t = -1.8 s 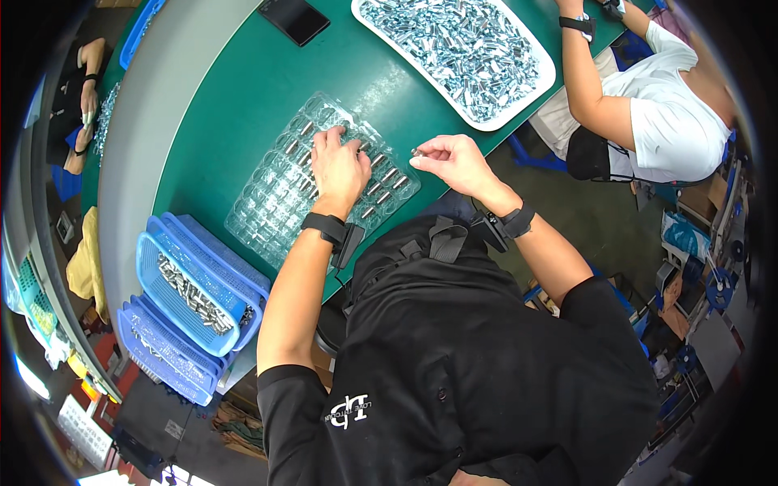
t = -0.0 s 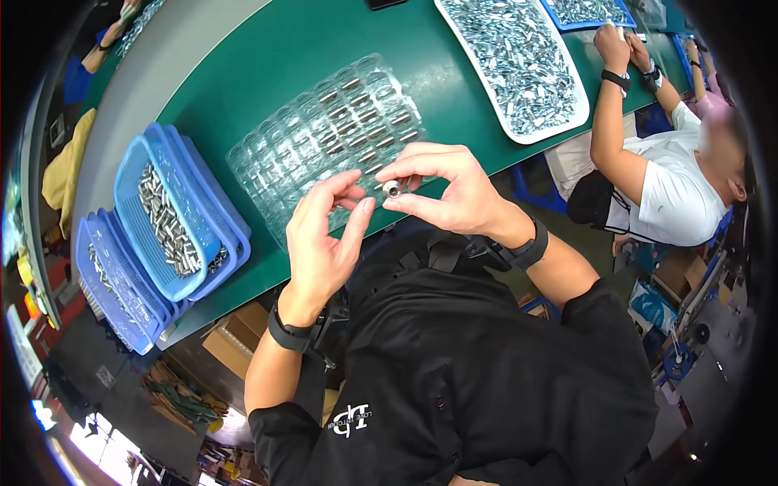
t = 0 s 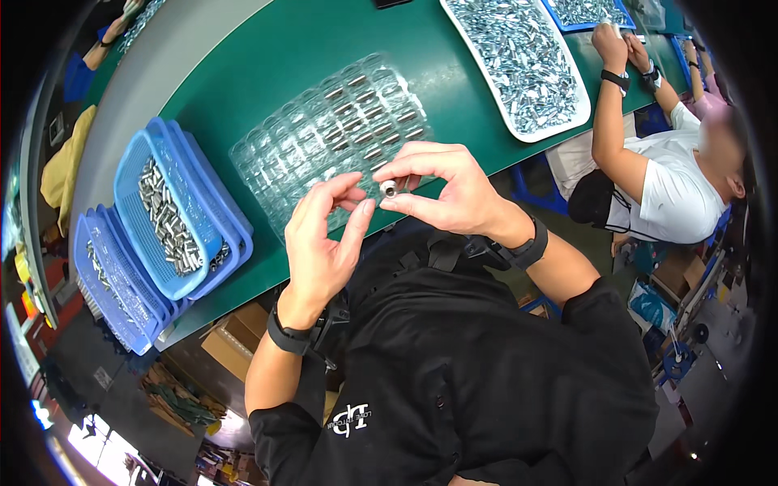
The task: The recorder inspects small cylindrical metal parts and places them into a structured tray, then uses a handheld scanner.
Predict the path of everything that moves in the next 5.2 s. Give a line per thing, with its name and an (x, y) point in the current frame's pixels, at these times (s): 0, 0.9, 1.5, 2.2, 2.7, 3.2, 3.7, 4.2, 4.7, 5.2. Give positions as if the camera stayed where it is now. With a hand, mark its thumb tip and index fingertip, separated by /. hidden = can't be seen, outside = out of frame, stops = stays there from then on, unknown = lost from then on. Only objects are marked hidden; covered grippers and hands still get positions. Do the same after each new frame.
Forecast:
cylindrical metal part: (390, 188) (230, 291) (242, 270) (248, 272) (248, 276) (255, 276) (258, 276) (253, 268) (358, 146) (405, 102)
left hand: (365, 203)/(353, 173) (228, 302)/(218, 285) (240, 284)/(225, 264) (249, 290)/(232, 268) (248, 291)/(230, 269) (252, 286)/(234, 270) (253, 289)/(240, 265) (242, 271)/(248, 249) (303, 234)/(299, 214) (271, 249)/(263, 238)
right hand: (391, 200)/(379, 176) (248, 298)/(236, 276) (253, 269)/(259, 273) (261, 281)/(251, 257) (261, 284)/(249, 260) (267, 284)/(257, 264) (268, 286)/(251, 265) (257, 283)/(246, 261) (367, 155)/(363, 142) (407, 101)/(405, 100)

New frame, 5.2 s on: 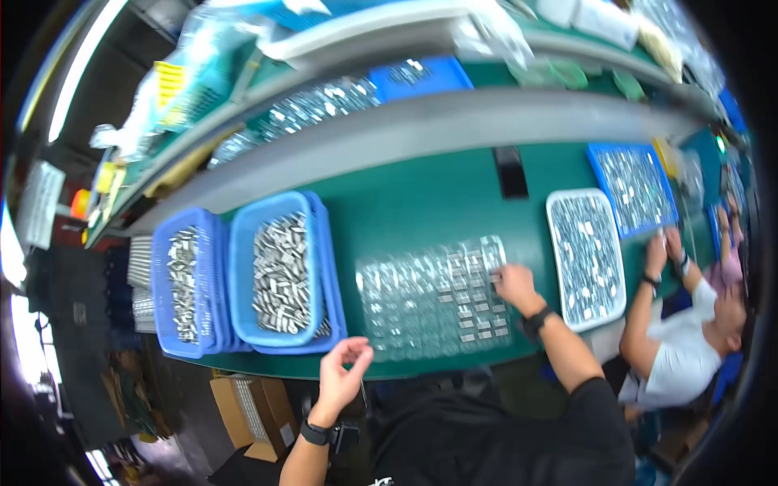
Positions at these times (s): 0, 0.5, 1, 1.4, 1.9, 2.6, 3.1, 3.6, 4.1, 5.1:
cylindrical metal part: hidden hidden hidden (295, 296) (352, 335) (417, 352) (414, 348) (429, 362) (418, 366) (432, 365)
left hand: (368, 352)/(364, 341) (308, 305)/(300, 298) (312, 299)/(304, 298) (286, 299)/(293, 290) (342, 340)/(348, 321) (398, 355)/(405, 334) (399, 356)/(400, 336) (415, 364)/(414, 349) (403, 370)/(403, 358) (416, 369)/(419, 359)
right hand: (497, 278)/(495, 277) (499, 277)/(501, 273) (455, 308)/(461, 303) (358, 319)/(362, 321) (367, 328)/(364, 347) (430, 364)/(426, 344) (430, 360)/(428, 339) (444, 375)/(443, 356) (434, 379)/(431, 358) (442, 377)/(441, 353)

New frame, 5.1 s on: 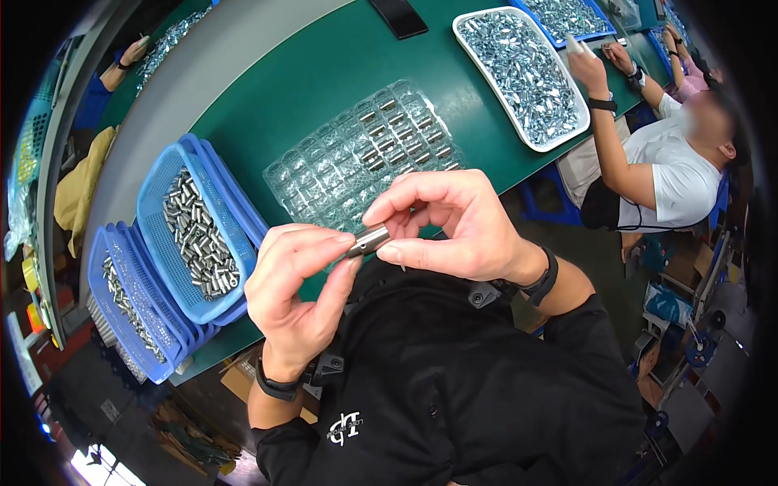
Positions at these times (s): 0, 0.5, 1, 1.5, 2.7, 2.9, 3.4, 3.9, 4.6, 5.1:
cylindrical metal part: (367, 241) (357, 235) (355, 226) (352, 220) (357, 201) (340, 217) (333, 237) (325, 237) (325, 231) (233, 285)
left hand: (353, 256)/(344, 240) (343, 252)/(323, 230) (350, 249)/(329, 222) (357, 232)/(339, 204) (361, 213)/(352, 198) (341, 225)/(332, 215) (347, 239)/(338, 228) (324, 242)/(318, 234) (324, 239)/(314, 230) (235, 288)/(227, 282)
right hand: (388, 252)/(371, 219) (377, 247)/(360, 217) (368, 232)/(351, 207) (359, 218)/(339, 199) (459, 150)/(452, 130) unknown

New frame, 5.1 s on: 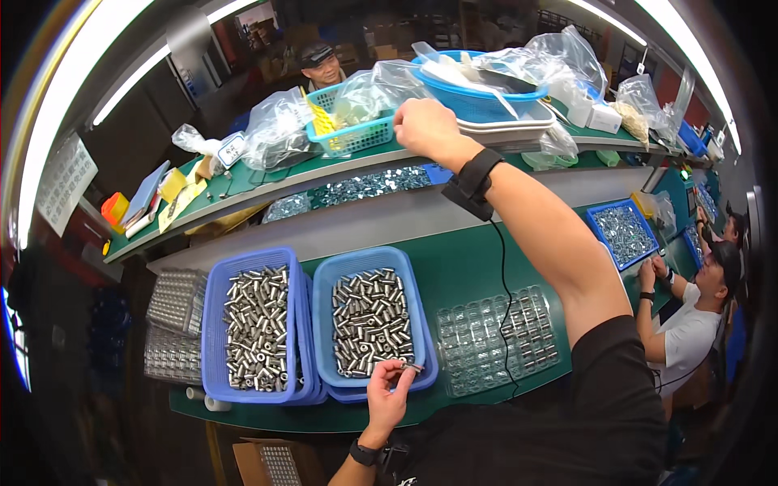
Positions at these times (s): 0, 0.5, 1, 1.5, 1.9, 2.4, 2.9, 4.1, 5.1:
cylindrical metal part: (412, 367) (412, 364) (409, 363) (410, 363) (400, 366) (396, 371) (398, 372) (400, 371) (474, 337)
thin metal rod: hidden hidden hidden hidden hidden hidden hidden (386, 167) (475, 343)
left hand: (413, 370)/(407, 364) (412, 368)/(409, 359) (408, 366)/(406, 358) (409, 368)/(406, 361) (399, 371)/(394, 364) (394, 373)/(389, 367) (395, 375)/(392, 369) (393, 371)/(394, 364) (475, 338)/(479, 325)
right hand: (407, 126)/(406, 127) (425, 129)/(424, 127) (428, 119)/(429, 109) (403, 131)/(404, 128) (420, 129)/(421, 130) (400, 128)/(403, 123) (400, 138)/(403, 134) (404, 206)/(410, 211) (507, 373)/(500, 371)

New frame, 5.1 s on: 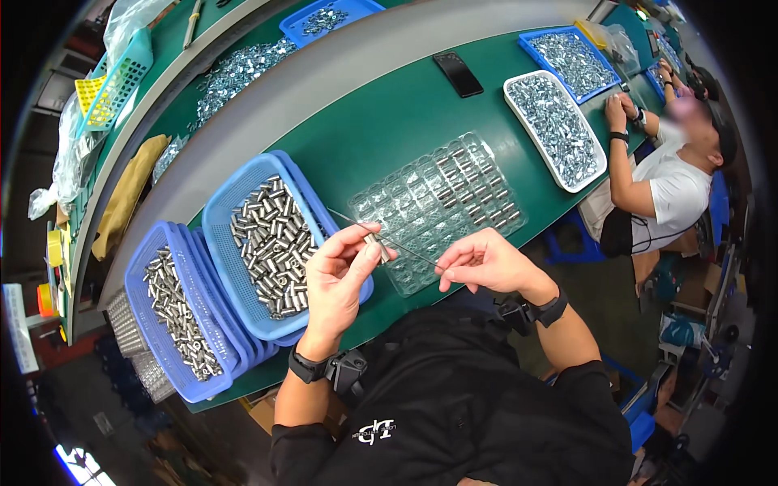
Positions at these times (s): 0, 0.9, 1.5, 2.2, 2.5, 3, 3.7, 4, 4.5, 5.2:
cylindrical metal part: (377, 248) (439, 160) (461, 172) (541, 272) (555, 295) (615, 338) (663, 337) (685, 311) (703, 244) (701, 202)
thin metal rod: (391, 243) (439, 180) (466, 173) (547, 272) (563, 299) (623, 338) (664, 348) (685, 318) (703, 248) (697, 210)
left hand: (377, 250)/(379, 227) (438, 158)/(433, 151) (460, 165)/(458, 162) (543, 264)/(544, 261) (556, 295)/(561, 285) (616, 338)/(618, 330) (662, 343)/(663, 339) (685, 314)/(686, 310) (704, 250)/(703, 244) (703, 205)/(701, 200)
right hand: (447, 274)/(438, 271) (482, 210)/(468, 209) (483, 193)/(478, 195) (552, 294)/(545, 292) (568, 316)/(561, 311) (619, 350)/(617, 346) (663, 350)/(658, 348) (685, 317)/(679, 319) (703, 250)/(699, 257) (699, 214)/(697, 219)

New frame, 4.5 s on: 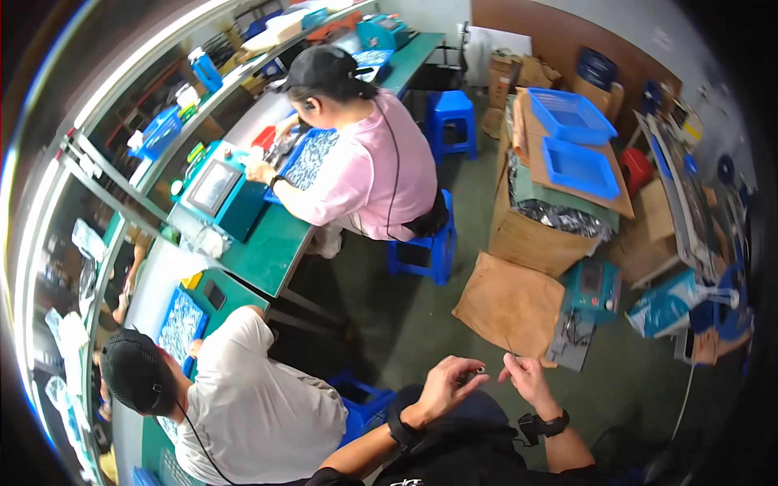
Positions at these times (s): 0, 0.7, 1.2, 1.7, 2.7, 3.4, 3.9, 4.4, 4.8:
cylindrical metal part: (475, 372) (430, 292) (365, 272) (315, 270) (319, 280) (416, 246) (407, 255) (350, 281) (278, 300)
thin metal rod: (511, 349) (453, 294) (381, 258) (311, 260) hidden hidden hidden (354, 258) (255, 259)
left hand: (484, 381)/(480, 367) (437, 293)/(432, 283) (368, 273)/(362, 267) (317, 269)/(315, 272) (324, 279)/(320, 278) (420, 247)/(413, 245) (412, 255)/(403, 254) (358, 280)/(352, 282) (281, 294)/(279, 299)
right hand: (506, 358)/(502, 378) (456, 301)/(462, 312) (378, 268)/(378, 278) (322, 279)/(317, 276) (334, 283)/(337, 283) (448, 250)/(447, 253) (423, 259)/(414, 254) (359, 271)/(359, 274) (255, 266)/(265, 276)

